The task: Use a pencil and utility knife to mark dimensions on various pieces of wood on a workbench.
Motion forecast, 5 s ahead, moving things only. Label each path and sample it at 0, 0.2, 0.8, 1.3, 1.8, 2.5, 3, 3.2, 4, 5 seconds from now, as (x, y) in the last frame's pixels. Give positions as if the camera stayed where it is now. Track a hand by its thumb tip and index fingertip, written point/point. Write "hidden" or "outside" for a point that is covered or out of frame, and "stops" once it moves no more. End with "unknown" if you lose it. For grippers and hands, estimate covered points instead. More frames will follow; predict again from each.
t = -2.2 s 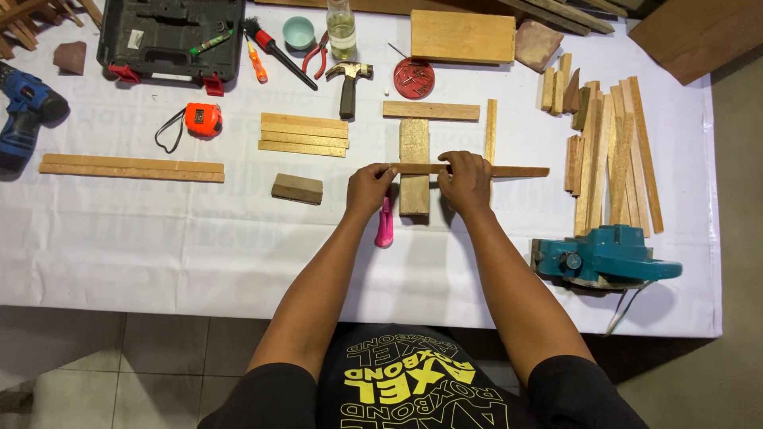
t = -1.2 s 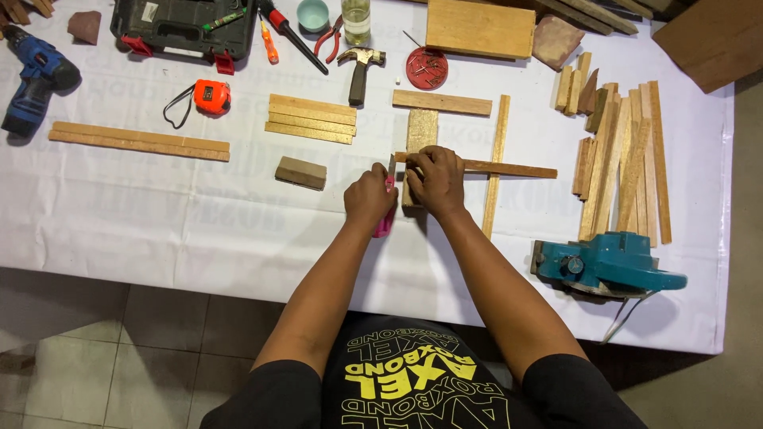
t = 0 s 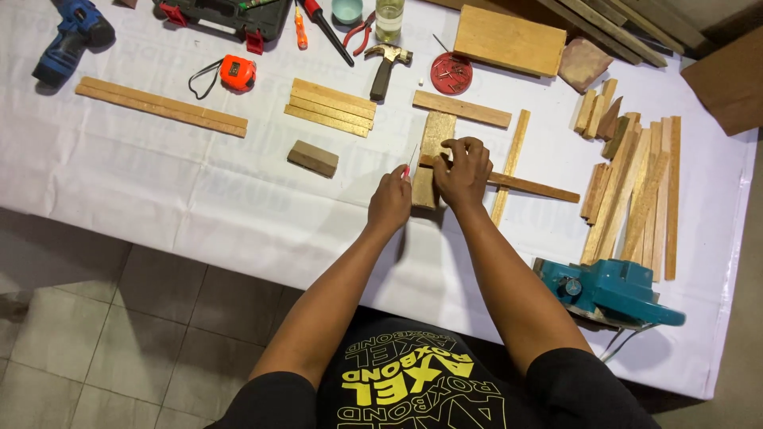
pink utility knife: (405, 176) (406, 174) (408, 172) (408, 170) (417, 166) (417, 164) (419, 160) (415, 157) stops
left hand: (405, 180)/(403, 166) (406, 180)/(402, 164) (408, 179)/(404, 164) (411, 177)/(405, 161) (419, 175)/(415, 154) (419, 172)/(417, 150) (421, 163)/(418, 146) (416, 155)/(415, 140) (415, 162)/(412, 145) (422, 160)/(413, 142)

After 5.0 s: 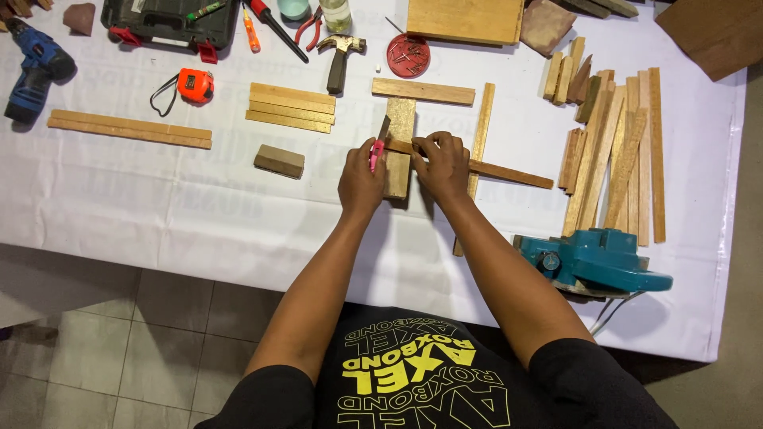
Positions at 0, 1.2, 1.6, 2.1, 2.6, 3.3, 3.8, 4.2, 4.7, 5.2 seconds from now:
brown wooden strip: (470, 164) (455, 175) (455, 175) (453, 177) (459, 176) (345, 161) (294, 166) (295, 166) (290, 164) (298, 168)
pink utility knife: (376, 153) (272, 207) (254, 210) (254, 210) (254, 210) (254, 210) (254, 210) (254, 210) (254, 210) (264, 208)
left hand: (383, 157)/(372, 139) (273, 217)/(270, 205) (319, 197)/(317, 185) (438, 181)/(441, 173) (447, 178)/(453, 170) (353, 169)/(356, 158) (304, 168)/(305, 165) (306, 173)/(304, 161) (284, 178)/(281, 166) (258, 217)/(254, 207)
right hand: (414, 157)/(415, 142) (280, 216)/(288, 205) (324, 197)/(327, 186) (442, 189)/(444, 173) (463, 182)/(464, 171) (367, 171)/(374, 156) (316, 169)/(317, 163) (320, 172)/(321, 167) (292, 181)/(289, 167) (263, 211)/(266, 204)

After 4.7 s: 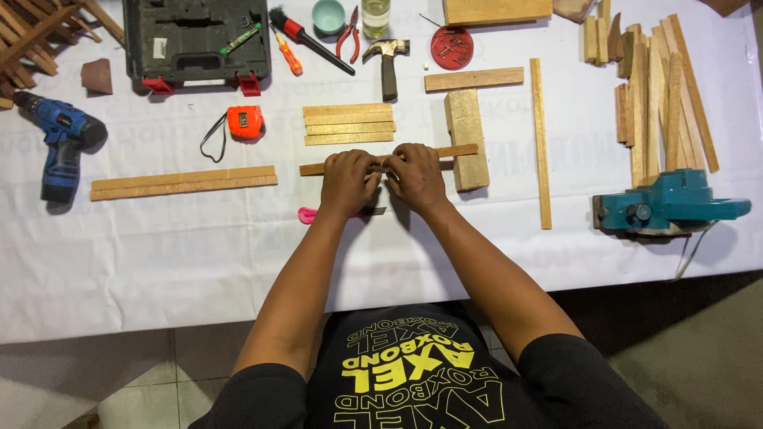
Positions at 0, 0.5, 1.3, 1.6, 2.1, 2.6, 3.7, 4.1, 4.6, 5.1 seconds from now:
brown wooden strip: (389, 160) (398, 162) (398, 162) (404, 160) (416, 155) stops
pink utility knife: (341, 214) (355, 212) (443, 160) (488, 164) (504, 157) (511, 159) (503, 155) (508, 154) stops
left hand: (379, 176)/(375, 164) (356, 221)/(349, 212) (445, 169)/(439, 156) (475, 167)/(479, 150) (479, 154)/(486, 140) (503, 142)/(494, 137) (503, 136)/(496, 135) stops
right hand: (389, 177)/(388, 163) (360, 214)/(362, 206) (449, 159)/(446, 154) (494, 148)/(492, 143) (504, 153)/(509, 136) (512, 160)/(514, 142) (507, 157)/(508, 139) (509, 159)/(511, 141) stops

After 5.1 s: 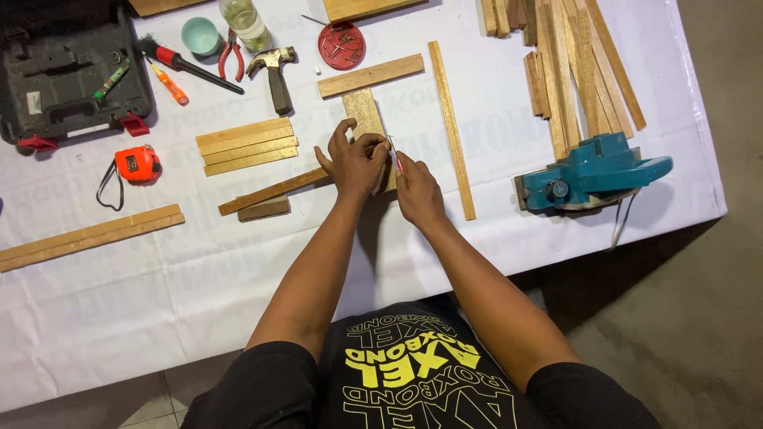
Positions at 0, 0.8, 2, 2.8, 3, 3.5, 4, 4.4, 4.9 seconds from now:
brown wooden strip: (304, 180) (306, 178) (305, 179) (294, 182) (294, 182) (294, 182) (287, 188) (268, 194) (174, 220)
pink utility knife: (398, 164) (398, 163) (402, 165) (264, 223) (263, 233) (250, 259) stops
left hand: (388, 145)/(382, 146) (391, 149)/(382, 145) (391, 149)/(381, 145) (274, 216)/(263, 199) (269, 234)/(261, 218) (268, 231)/(263, 219) (271, 202)/(270, 194) (257, 211)/(247, 198) (149, 242)/(107, 224)
right hand: (399, 172)/(400, 152) (398, 172)/(398, 151) (403, 169)/(401, 150) (283, 217)/(275, 200) (272, 232)/(267, 218) (281, 227)/(278, 212) (308, 195)/(300, 183) (285, 197)/(277, 189) (184, 230)/(175, 219)

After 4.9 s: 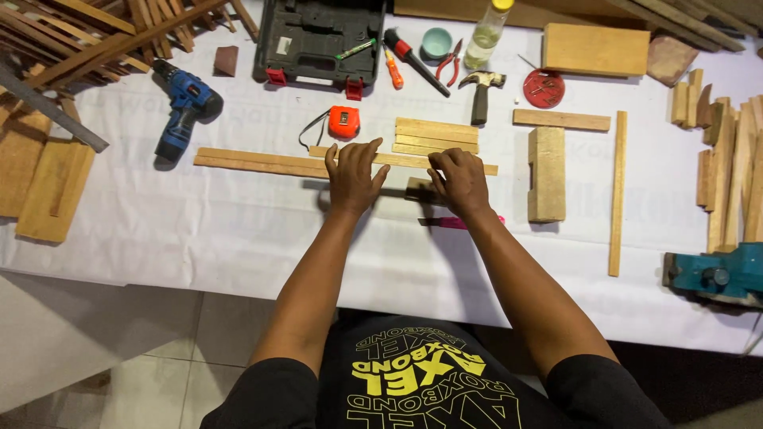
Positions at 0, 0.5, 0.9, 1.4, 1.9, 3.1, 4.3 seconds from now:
brown wooden strip: (403, 161) (368, 165) (344, 169) (336, 165) (339, 161) (337, 164) (284, 179)
left hand: (388, 169)/(378, 139) (358, 176)/(357, 159) (327, 176)/(329, 159) (314, 167)/(317, 151) (326, 162)/(326, 144) (368, 170)/(369, 149) (554, 221)/(566, 200)
right hand: (430, 170)/(432, 158) (387, 175)/(386, 164) (363, 178)/(358, 165) (351, 168)/(350, 158) (359, 165)/(362, 154) (403, 168)/(417, 145) (570, 219)/(586, 199)

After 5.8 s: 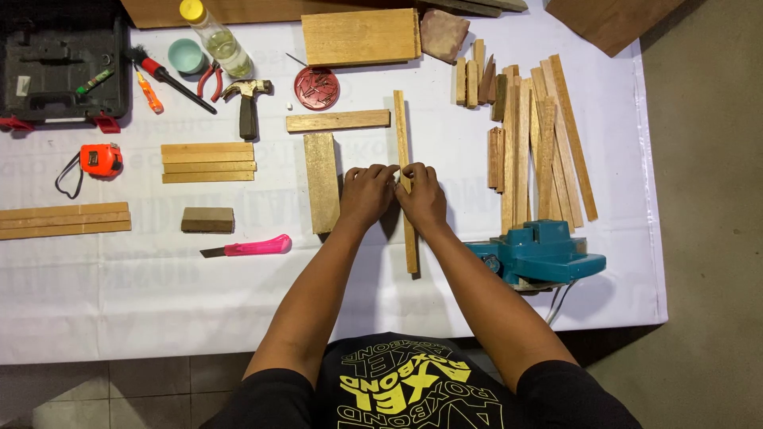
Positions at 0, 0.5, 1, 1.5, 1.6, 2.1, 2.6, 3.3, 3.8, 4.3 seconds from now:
pink utility knife: (247, 248) (247, 248) (247, 248) (247, 248) (247, 248) (247, 248) (247, 248) (247, 248) (255, 257) (291, 220)
long pale wooden strip: (405, 181) (367, 180) (302, 207) (256, 224) (245, 222) (236, 226) (241, 220) (224, 211) (234, 204) (219, 215)
left hand: (392, 184)/(396, 167) (363, 193)/(364, 173) (287, 205)/(281, 194) (270, 229)/(264, 216) (259, 223)/(254, 211) (276, 226)/(271, 212) (268, 221)/(265, 207) (253, 225)/(254, 204) (257, 234)/(258, 216) (283, 211)/(283, 189)
right hand: (399, 187)/(409, 172) (386, 190)/(384, 179) (315, 214)/(323, 205) (280, 218)/(287, 211) (280, 225)/(287, 214) (298, 225)/(297, 212) (292, 220)/(288, 206) (259, 239)/(256, 226) (261, 260)/(264, 246) (302, 227)/(304, 214)

